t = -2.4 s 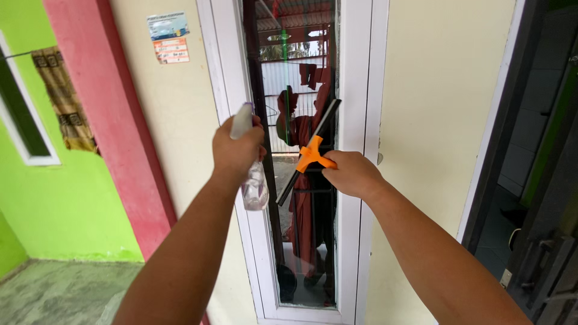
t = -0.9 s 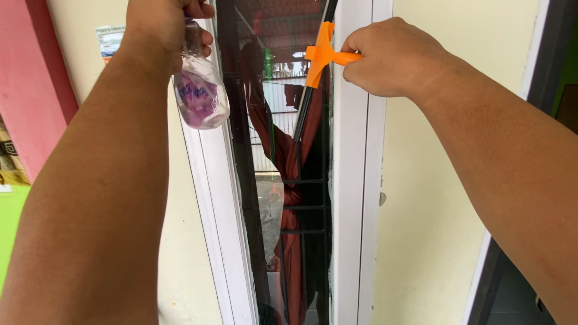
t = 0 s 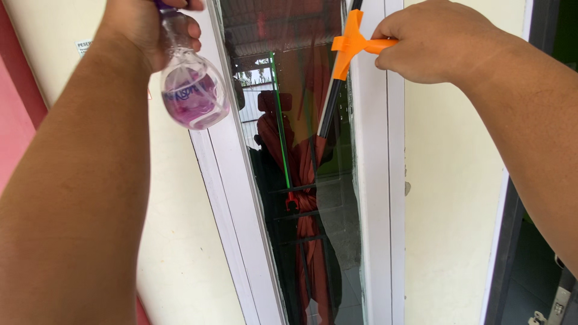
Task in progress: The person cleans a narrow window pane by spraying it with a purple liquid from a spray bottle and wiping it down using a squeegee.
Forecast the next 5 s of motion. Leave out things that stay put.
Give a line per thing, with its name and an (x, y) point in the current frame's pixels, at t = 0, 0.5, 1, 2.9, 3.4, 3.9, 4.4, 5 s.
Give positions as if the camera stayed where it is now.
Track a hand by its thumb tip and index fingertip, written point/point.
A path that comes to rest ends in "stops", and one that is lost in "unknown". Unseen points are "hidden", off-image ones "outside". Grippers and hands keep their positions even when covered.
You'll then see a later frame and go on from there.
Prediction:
clear spray bottle with purple nozzle: (188, 65) (194, 100) (174, 132) (226, 241) (233, 261) (262, 301) outside outside
orange squeegee with black blade: (350, 44) (345, 60) (360, 81) (380, 217) (381, 240) (371, 258) (365, 285) (367, 320)
left hand: outside (200, 44)/(204, 45) (177, 75)/(184, 70) (236, 204)/(237, 212) (241, 233)/(239, 243) (277, 258)/(275, 252) (279, 282)/(280, 281) (298, 318)/(299, 317)
right hand: (386, 62)/(386, 41) (389, 71)/(378, 52) (400, 91)/(395, 73) (415, 229)/(408, 207) (416, 249)/(414, 236) (407, 270)/(398, 259) (397, 296)/(392, 287) outside/(391, 324)

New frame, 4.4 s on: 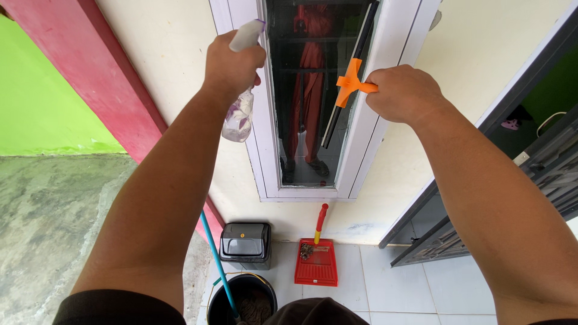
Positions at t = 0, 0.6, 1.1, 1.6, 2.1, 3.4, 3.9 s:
clear spray bottle with purple nozzle: (241, 97) (261, 137) (259, 155) (266, 183) (290, 200) (291, 224) (283, 230)
orange squeegee with black blade: (350, 83) (341, 117) (332, 140) (337, 164) (338, 179) (338, 224) (340, 229)
left hand: (257, 53)/(259, 56) (274, 100)/(275, 101) (272, 118)/(274, 114) (279, 149)/(278, 148) (303, 171)/(303, 165) (299, 224)/(295, 217) (288, 231)/(284, 229)
right hand: (380, 96)/(378, 91) (366, 130)/(362, 125) (353, 155)/(348, 147) (355, 177)/(353, 171) (354, 195)/(354, 189) (354, 237)/(351, 230) (355, 242)/(353, 237)

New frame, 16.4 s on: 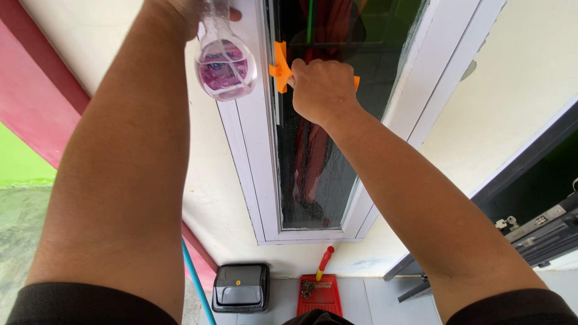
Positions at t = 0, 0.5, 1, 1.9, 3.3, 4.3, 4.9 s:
clear spray bottle with purple nozzle: (222, 43) (226, 58) (230, 73) (244, 110) (255, 157) (265, 187) (267, 186)
orange squeegee with black blade: (282, 69) (380, 56) (326, 90) (365, 111) (330, 143) (281, 184) (328, 179)
right hand: (292, 82)/(306, 82) (390, 69)/(402, 68) (337, 104)/(349, 103) (369, 121)/(379, 122) (335, 153)/(343, 156) (288, 192)/(294, 191) (334, 188)/(339, 188)

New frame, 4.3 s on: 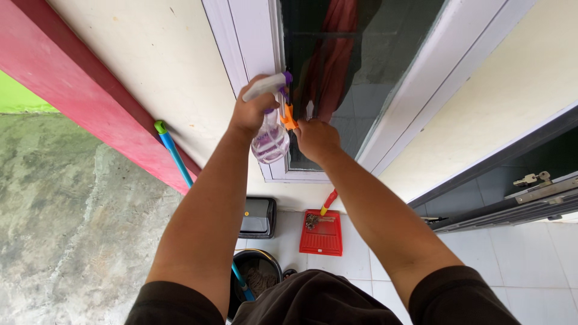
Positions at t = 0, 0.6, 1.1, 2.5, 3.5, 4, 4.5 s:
clear spray bottle with purple nozzle: (270, 125) (272, 124) (268, 128) (266, 136) (272, 146) (266, 146) (269, 153)
orange squeegee with black blade: (289, 119) (345, 116) (359, 121) (371, 124) (305, 136) (359, 136) (294, 147)
left hand: (272, 100)/(280, 82) (273, 105)/(276, 86) (265, 109)/(273, 87) (264, 119)/(269, 103) (274, 130)/(281, 118) (266, 130)/(274, 120) (272, 138)/(277, 125)
right hand: (296, 128)/(303, 127) (351, 128)/(356, 128) (361, 133)/(364, 134) (374, 138)/(379, 138) (312, 147)/(314, 141) (363, 149)/(366, 146) (302, 157)/(303, 154)

